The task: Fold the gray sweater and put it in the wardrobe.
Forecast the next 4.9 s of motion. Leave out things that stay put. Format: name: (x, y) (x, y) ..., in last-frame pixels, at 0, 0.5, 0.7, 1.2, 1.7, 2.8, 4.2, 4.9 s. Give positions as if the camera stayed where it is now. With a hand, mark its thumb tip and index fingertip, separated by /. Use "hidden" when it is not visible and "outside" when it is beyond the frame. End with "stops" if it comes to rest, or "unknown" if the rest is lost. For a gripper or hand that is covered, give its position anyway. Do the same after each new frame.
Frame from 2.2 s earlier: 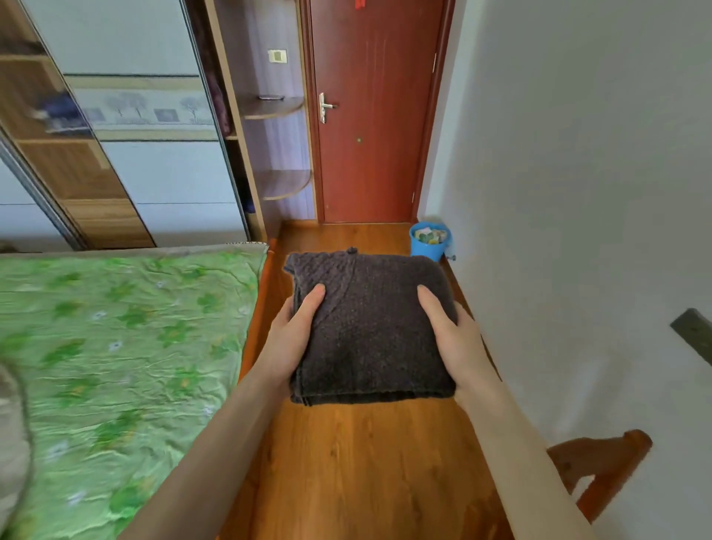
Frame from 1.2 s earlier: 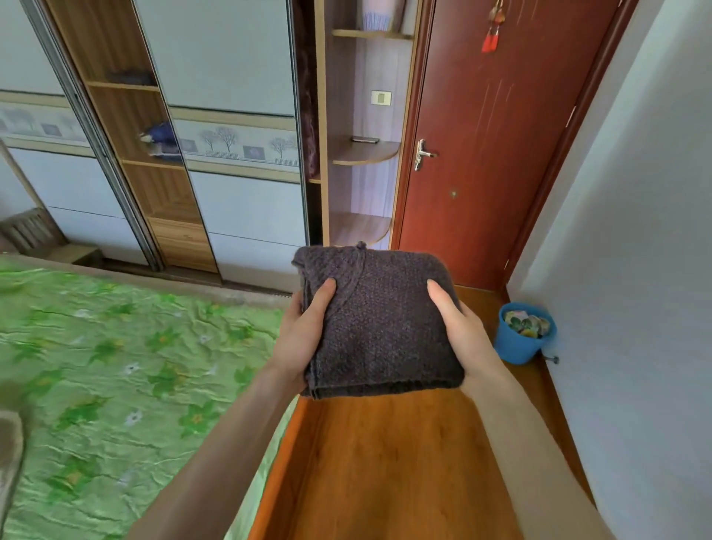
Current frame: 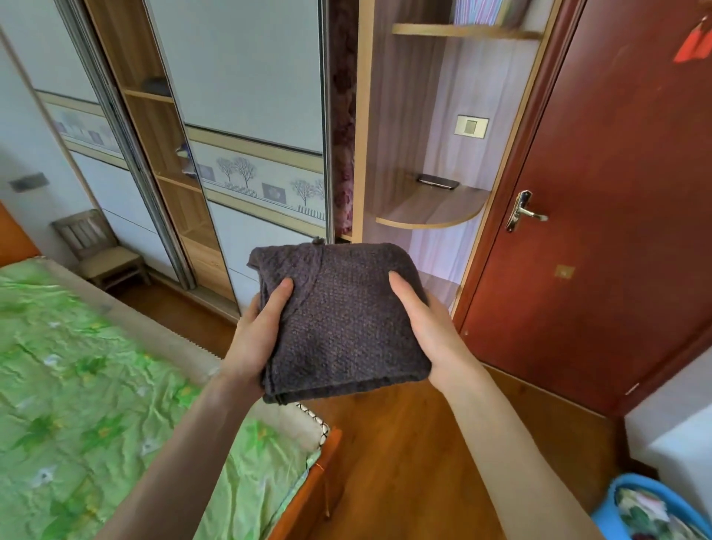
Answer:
dark gray knit sweater: (342, 321) (326, 242) (313, 225) (268, 213) (221, 196) (126, 159) (94, 109) (120, 67)
left hand: (295, 283)/(287, 287) (290, 215)/(281, 229) (281, 200)/(269, 216) (233, 194)/(227, 206) (184, 174)/(176, 192) (89, 135)/(87, 146) (67, 90)/(76, 107) (99, 52)/(113, 64)
right hand: (392, 271)/(398, 281) (354, 200)/(355, 214) (335, 189)/(338, 200) (283, 173)/(283, 185) (234, 152)/(237, 161) (133, 122)/(139, 138) (100, 91)/(104, 90) (120, 46)/(143, 60)

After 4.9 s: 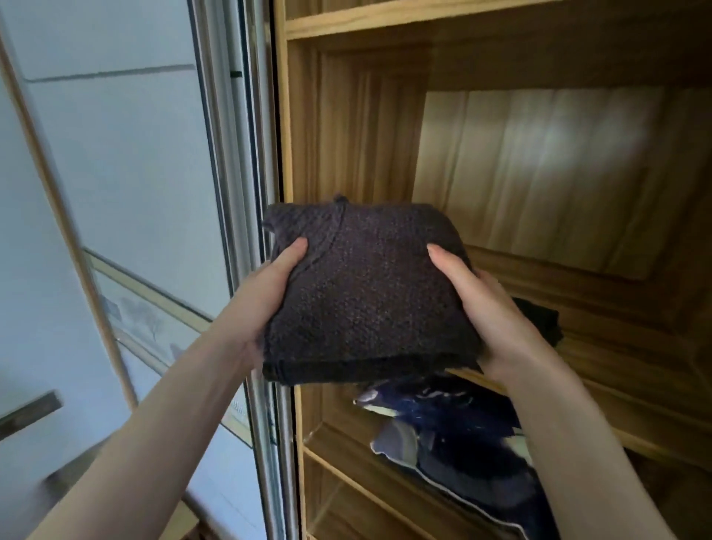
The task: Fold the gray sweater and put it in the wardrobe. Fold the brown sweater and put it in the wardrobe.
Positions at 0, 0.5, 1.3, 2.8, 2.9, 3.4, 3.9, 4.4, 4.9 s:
dark gray knit sweater: (367, 289) (456, 257) (453, 288) (509, 303) (509, 303) hidden hidden hidden hidden
left hand: (307, 245)/(325, 266) (425, 209)/(417, 239) (459, 255)/(456, 237) outside outside unknown
right hand: (419, 245)/(424, 256) (520, 229)/(530, 250) (478, 259)/(499, 245) unknown

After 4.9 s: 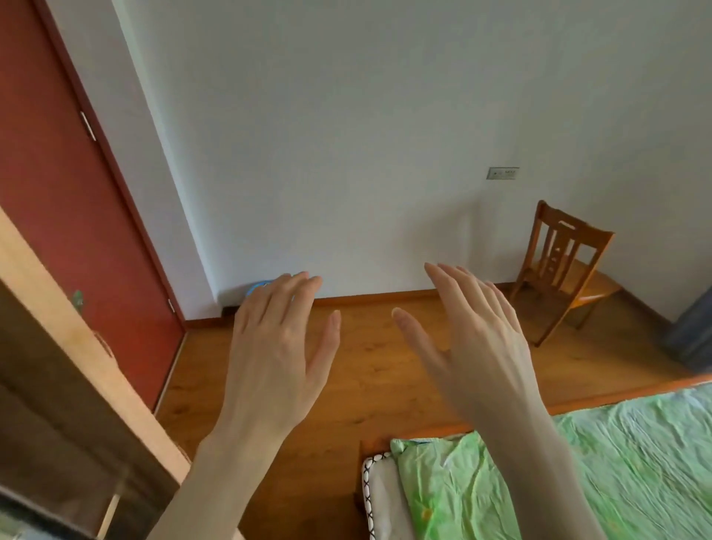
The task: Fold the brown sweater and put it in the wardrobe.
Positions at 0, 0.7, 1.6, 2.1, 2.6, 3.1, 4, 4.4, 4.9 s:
left hand: (333, 314)/(317, 281) (363, 200)/(355, 188) (414, 165)/(418, 160) (504, 165)/(511, 166) (588, 165)/(594, 164) (667, 156)/(671, 159) outside outside outside
right hand: (401, 309)/(430, 267) (402, 204)/(422, 193) (437, 171)/(464, 169) (520, 174)/(550, 178) (604, 168)/(637, 166) (684, 163)/outside outside outside outside

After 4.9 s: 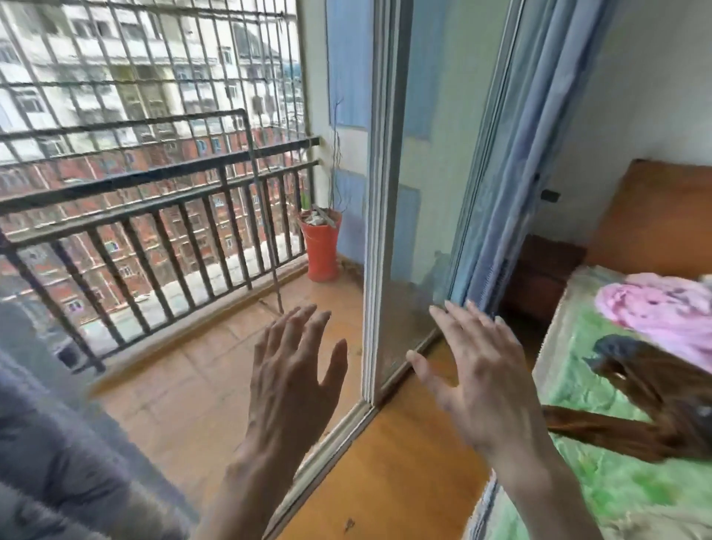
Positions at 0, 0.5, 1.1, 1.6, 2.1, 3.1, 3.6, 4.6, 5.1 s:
brown sweater with gray collar: (662, 399) (662, 399) (662, 399) (662, 399) (662, 399) (662, 399) (669, 387) outside outside
left hand: (337, 345)/(321, 314) (454, 279)/(449, 262) (574, 260)/(576, 251) (624, 240)/(631, 235) (672, 251)/(683, 251) outside (709, 401)/outside outside outside
right hand: (412, 350)/(433, 307) (503, 298)/(528, 285) (606, 283)/(637, 284) (658, 256)/(693, 267) (697, 265)/outside outside (689, 413)/(711, 435) outside outside

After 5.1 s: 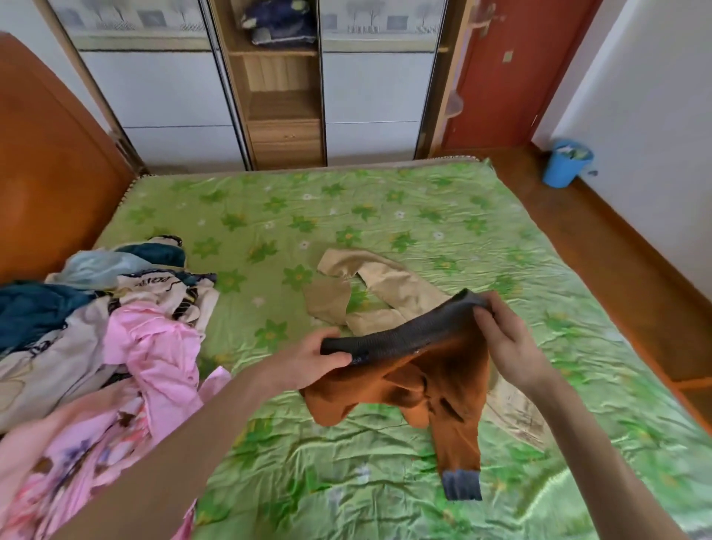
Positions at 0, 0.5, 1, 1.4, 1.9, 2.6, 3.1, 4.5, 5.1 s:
brown sweater with gray collar: (403, 376) (482, 380) (534, 356) (548, 310) (601, 279) (567, 290) (577, 280) (620, 253) (572, 293)
left hand: (352, 352)/(349, 347) (428, 345)/(409, 320) (431, 259)/(440, 252) (501, 216)/(507, 201) (595, 188)/(589, 175) (597, 181)/(574, 189) (513, 178)/(512, 161) (503, 181)/(494, 182) (542, 192)/(543, 192)
right hand: (474, 308)/(463, 310) (561, 260)/(551, 272) (645, 194)/(642, 210) (615, 245)/(645, 199) (618, 208)/(628, 189) (547, 230)/(536, 244) (611, 213)/(605, 210) (692, 112)/(665, 138) (608, 202)/(612, 172)

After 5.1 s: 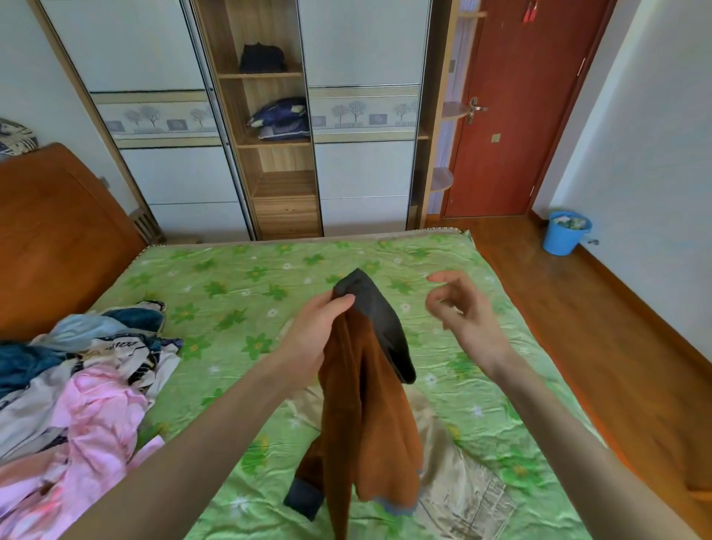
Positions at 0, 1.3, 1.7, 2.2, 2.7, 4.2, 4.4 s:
brown sweater with gray collar: (365, 401) (384, 349) (389, 360) hidden hidden (398, 454) (398, 454)
left hand: (353, 298)/(363, 296) (263, 251)/(274, 257) (285, 276)/(291, 284) unknown
right hand: (427, 307)/(428, 279) (457, 275)/(464, 281) (482, 302)/(527, 305) unknown

